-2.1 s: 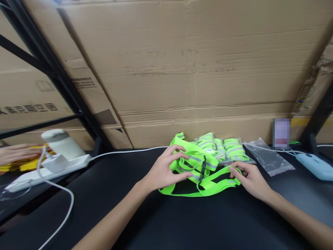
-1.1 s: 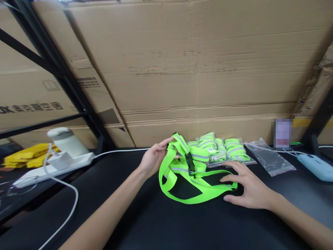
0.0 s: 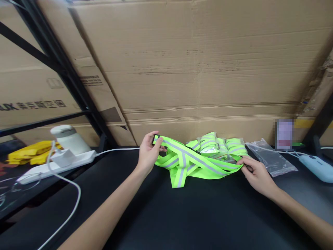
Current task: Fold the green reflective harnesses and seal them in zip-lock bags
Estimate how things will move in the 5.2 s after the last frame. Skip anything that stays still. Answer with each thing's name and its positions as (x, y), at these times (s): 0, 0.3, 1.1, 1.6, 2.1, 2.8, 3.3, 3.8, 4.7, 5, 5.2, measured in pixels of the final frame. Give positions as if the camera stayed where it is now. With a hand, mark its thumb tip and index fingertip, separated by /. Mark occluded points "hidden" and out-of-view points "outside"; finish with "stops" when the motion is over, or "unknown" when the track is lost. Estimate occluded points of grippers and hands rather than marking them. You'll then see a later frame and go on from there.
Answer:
green reflective harness: (194, 162) (194, 162) (196, 159) (210, 171) (229, 124) (216, 189) (216, 200) (207, 188) (212, 194) (211, 194) (220, 183)
left hand: (164, 137)/(159, 133) (162, 137)/(157, 132) (162, 135)/(163, 131) (176, 136)/(173, 129) (174, 70)/(176, 76) (155, 209)/(155, 214) (186, 157)/(182, 163) (201, 126)/(200, 131) (192, 128)/(189, 127) (215, 144)/(209, 134) (235, 208)/(219, 206)
right hand: (241, 165)/(238, 169) (241, 167)/(240, 168) (242, 157)/(241, 151) (283, 178)/(270, 172) (298, 47)/(284, 73) (281, 211)/(280, 212) (256, 229)/(245, 201) (207, 236)/(206, 213) (226, 131)/(230, 129) (220, 136)/(224, 136) (222, 134)/(221, 134)

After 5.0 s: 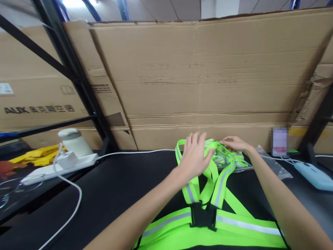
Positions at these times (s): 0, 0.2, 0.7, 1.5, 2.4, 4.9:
green reflective harness: (209, 200) (218, 188) (221, 184) (222, 191) (222, 194) (220, 200)
left hand: (213, 150)/(207, 140) (231, 212)/(216, 210) (240, 231)/(226, 215) (234, 246)/(225, 229) (232, 242)/(229, 239) (156, 211)/(156, 202)
right hand: (219, 142)/(222, 142) (220, 140)/(220, 140) (234, 119)/(238, 122) (220, 131)/(223, 136) (215, 130)/(215, 128) (293, 234)/(298, 243)

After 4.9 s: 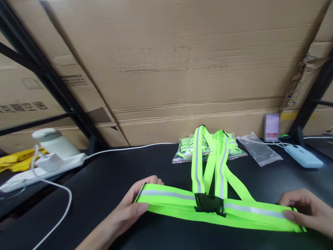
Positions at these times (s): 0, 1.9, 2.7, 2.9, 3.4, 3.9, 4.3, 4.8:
green reflective harness: (213, 187) (218, 190) (218, 182) (219, 185) (219, 185) (217, 180) stops
left hand: (146, 205)/(148, 196) (171, 196)/(173, 193) (225, 197)/(227, 171) (221, 206)/(224, 171) (219, 239)/(223, 219) (222, 227)/(227, 218) (208, 215)/(205, 207) (215, 225)/(223, 208)
right hand: (280, 209)/(284, 216) (286, 209)/(285, 208) (246, 181)/(244, 177) (244, 185)/(245, 183) (244, 195)/(240, 191) (228, 199)/(225, 202) (221, 206)/(218, 209) (217, 217)/(225, 210)

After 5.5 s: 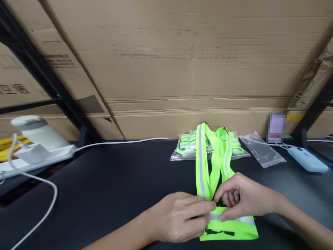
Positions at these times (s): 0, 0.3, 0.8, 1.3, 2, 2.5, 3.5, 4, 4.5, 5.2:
green reflective harness: (220, 184) (218, 184) (217, 185) (217, 176) (219, 193) (220, 197) (216, 188) (216, 187) (218, 191) (217, 190)
left hand: (208, 225)/(207, 222) (207, 234)/(200, 231) (209, 243)/(216, 215) (201, 192)/(208, 188) (206, 220)/(213, 215) (208, 229)/(213, 220) (205, 217)/(206, 212) (211, 215)/(209, 209) (210, 200)/(209, 205) (208, 237)/(209, 203)
right hand: (222, 230)/(215, 210) (218, 226)/(219, 218) (227, 243)/(228, 220) (231, 207)/(223, 192) (238, 216)/(240, 221) (245, 226)/(241, 224) (235, 219)/(225, 202) (229, 213)/(225, 204) (233, 214)/(231, 214) (235, 237)/(228, 211)

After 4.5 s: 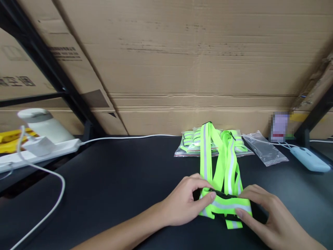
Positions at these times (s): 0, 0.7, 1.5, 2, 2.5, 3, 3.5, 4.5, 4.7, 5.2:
green reflective harness: (223, 186) (222, 185) (223, 184) (223, 189) (227, 189) (224, 195) (226, 204) (225, 202) (227, 197) (225, 194)
left hand: (216, 194)/(214, 199) (214, 228)/(214, 197) (213, 191)/(212, 191) (215, 203)/(213, 196) (215, 201)/(214, 194) (215, 191)/(199, 203) (219, 221)/(215, 200) (211, 228)/(214, 198) (214, 215)/(214, 195) (219, 192)/(209, 194)
right hand: (237, 208)/(235, 208) (239, 229)/(233, 205) (243, 203)/(239, 193) (239, 211)/(237, 194) (240, 205)/(236, 198) (241, 199)/(237, 195) (241, 201)/(237, 201) (244, 217)/(234, 199) (242, 214)/(235, 196) (241, 195)/(238, 192)

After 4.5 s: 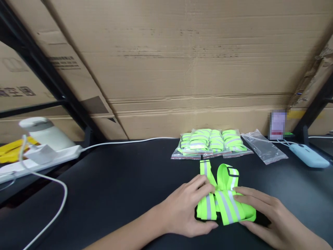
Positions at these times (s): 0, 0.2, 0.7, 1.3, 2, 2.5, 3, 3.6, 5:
green reflective harness: (225, 201) (227, 197) (225, 194) (223, 188) (223, 192) (222, 191) (213, 187) (216, 185) (280, 123)
clear zip-lock bag: (264, 147) (264, 147) (264, 147) (264, 147) (264, 147) (264, 147) (264, 147) (264, 147) (236, 87)
left hand: (212, 228)/(215, 198) (215, 215)/(214, 195) (218, 192)/(209, 194) (214, 180)/(210, 175) (214, 184)/(218, 177) (219, 212)/(216, 180) (217, 204)/(209, 184) (198, 170)/(202, 164) (228, 112)/(231, 107)
right hand: (245, 216)/(234, 198) (243, 213)/(235, 195) (241, 195)/(238, 191) (238, 192)/(233, 184) (234, 204)/(229, 186) (238, 204)/(222, 180) (220, 199)/(206, 170) (215, 198)/(211, 168) (273, 127)/(285, 116)

